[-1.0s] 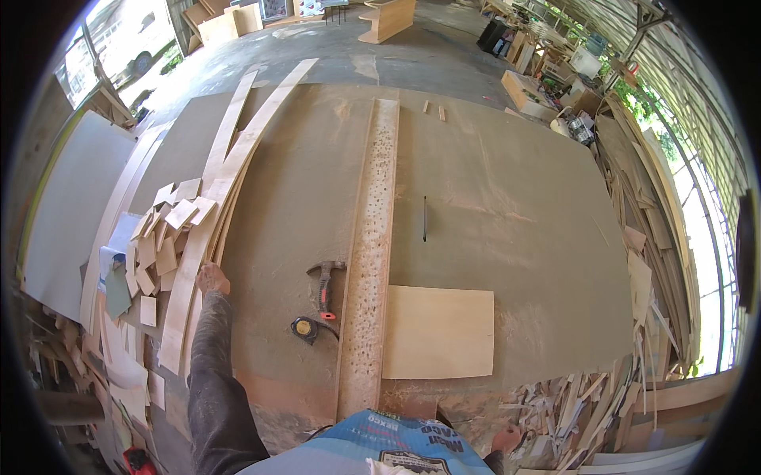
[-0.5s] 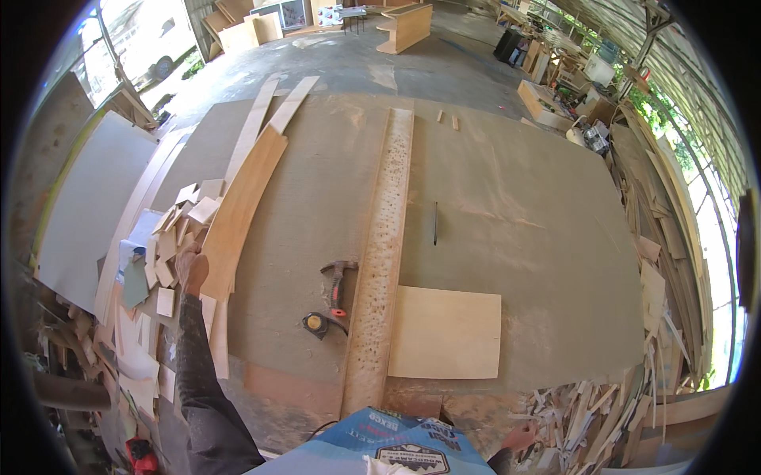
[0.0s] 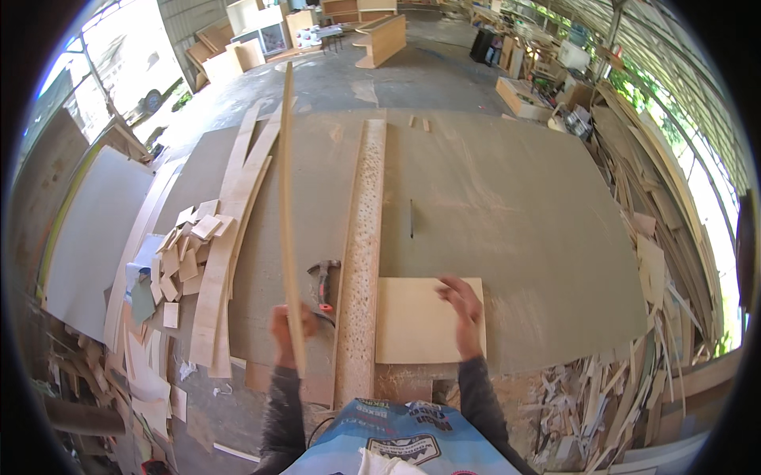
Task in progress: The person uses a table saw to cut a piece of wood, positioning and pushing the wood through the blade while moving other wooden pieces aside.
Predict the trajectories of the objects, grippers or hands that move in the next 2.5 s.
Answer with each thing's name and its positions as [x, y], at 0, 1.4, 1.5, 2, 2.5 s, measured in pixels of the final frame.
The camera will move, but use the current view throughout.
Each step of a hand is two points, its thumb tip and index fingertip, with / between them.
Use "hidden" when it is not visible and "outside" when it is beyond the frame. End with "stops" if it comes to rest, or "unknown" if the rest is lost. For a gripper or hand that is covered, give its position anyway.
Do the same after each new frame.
narrow light plywood plank: [288, 220] [469, 263] [461, 263] [457, 278] [558, 219]
left hand: [292, 309]/[301, 314] [410, 370]/[407, 343] [399, 351]/[394, 333] [370, 274]/[373, 273] [305, 330]/[312, 342]
right hand: [456, 294]/[450, 279] [486, 282]/[475, 256] [483, 283]/[471, 256] [490, 303]/[482, 272] [528, 261]/[554, 233]

